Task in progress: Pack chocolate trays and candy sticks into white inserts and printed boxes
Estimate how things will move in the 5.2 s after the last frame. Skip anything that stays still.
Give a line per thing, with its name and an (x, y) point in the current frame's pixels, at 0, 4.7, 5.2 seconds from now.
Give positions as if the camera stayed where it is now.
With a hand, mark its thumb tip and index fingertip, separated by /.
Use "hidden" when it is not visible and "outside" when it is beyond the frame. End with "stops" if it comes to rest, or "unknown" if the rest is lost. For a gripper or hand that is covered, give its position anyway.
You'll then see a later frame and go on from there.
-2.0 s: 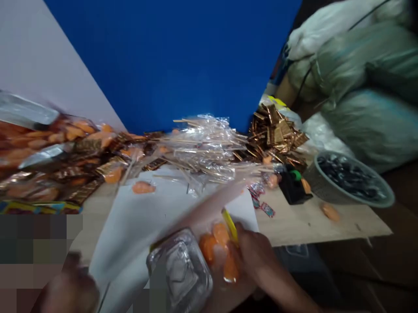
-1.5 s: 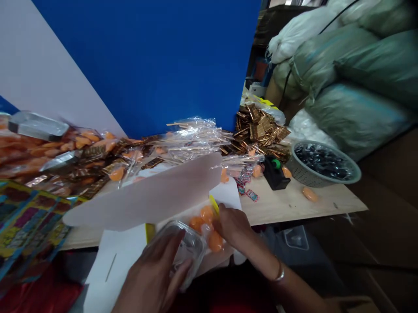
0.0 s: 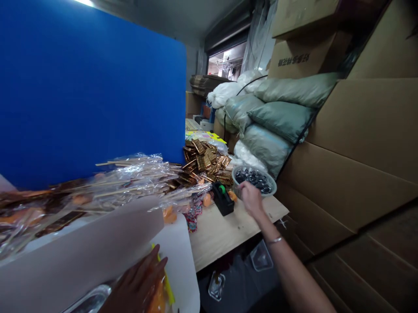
yellow and blue printed candy box: (104, 278) (87, 311) (107, 306)
left hand: outside/(163, 263) outside unknown

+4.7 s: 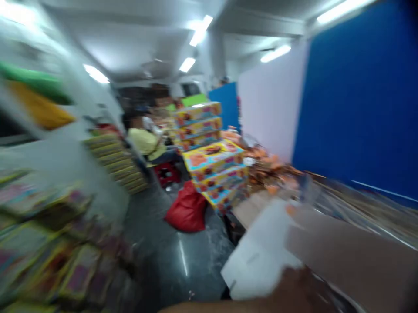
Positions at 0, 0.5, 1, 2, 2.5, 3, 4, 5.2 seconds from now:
yellow and blue printed candy box: (353, 283) (366, 301) outside (348, 312) outside outside outside outside
wrapped foil tray: hidden hidden outside (333, 301) (316, 300) outside hidden hidden

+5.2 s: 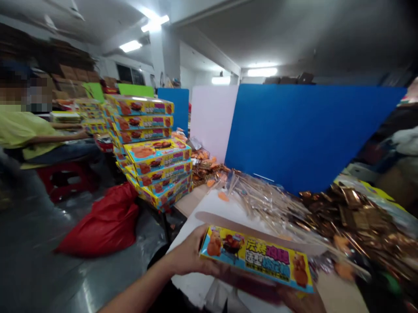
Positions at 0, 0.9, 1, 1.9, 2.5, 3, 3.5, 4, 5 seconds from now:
yellow and blue printed candy box: (255, 265) (256, 265) (257, 265) (250, 255) (260, 261) (258, 262) (255, 270) (253, 270) (263, 272)
wrapped foil tray: hidden (237, 255) (239, 258) (241, 260) (242, 261) (243, 265) hidden hidden (249, 266)
clear bag of orange candies: hidden (269, 267) (273, 269) (271, 265) (271, 263) (272, 269) hidden hidden (281, 275)
bronze foil sachet: hidden hidden hidden (321, 210) (392, 227) (252, 271) hidden hidden (254, 263)
left hand: (219, 285)/(231, 233) (237, 236)/(241, 232) (235, 239)/(240, 230) (222, 238)/(230, 236) (244, 242)/(240, 235) (243, 245)/(240, 234) (230, 280)/(240, 245) (226, 272)/(240, 244) (225, 276)/(222, 231)
right hand: (278, 287)/(276, 253) (296, 282)/(294, 251) (288, 276)/(289, 250) (311, 214)/(316, 214) (388, 240)/(411, 228) (278, 281)/(282, 294) (288, 301)/(283, 270) outside/(284, 269) (309, 269)/(290, 255)

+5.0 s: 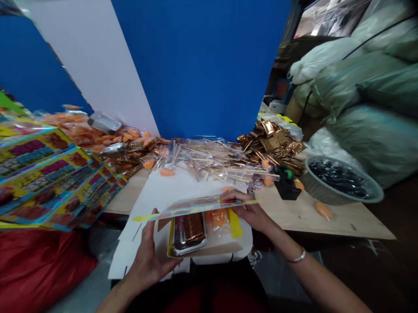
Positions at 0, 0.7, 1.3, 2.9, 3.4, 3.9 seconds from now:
yellow and blue printed candy box: (204, 229) (203, 229) (204, 226) (163, 242) (163, 253) (209, 288)
wrapped foil tray: (189, 233) (187, 228) (187, 223) hidden hidden hidden
bronze foil sachet: (194, 227) (195, 221) (198, 212) hidden hidden hidden
left hand: (177, 250)/(155, 217) (228, 267)/(217, 247) (210, 228)/(220, 224) (157, 261)/(174, 228) (147, 304)/(175, 238) outside/(183, 256)
right hand: (232, 207)/(222, 201) (229, 202)/(222, 200) (228, 199)/(222, 198) unknown

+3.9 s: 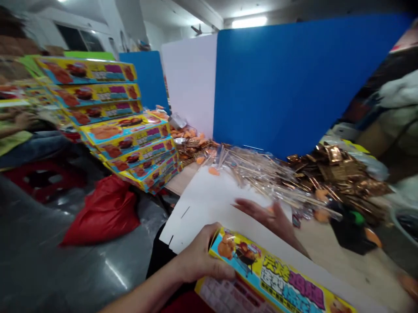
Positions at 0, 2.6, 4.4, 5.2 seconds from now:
yellow and blue printed candy box: (268, 283) (247, 260) (257, 199) (254, 199)
left hand: (230, 284)/(238, 245) (224, 225)/(222, 223) (243, 202)/(250, 189) (258, 201)/(248, 202)
right hand: (263, 201)/(228, 205) (283, 257)/(287, 248) (371, 239)/(368, 249) (263, 208)/(274, 191)

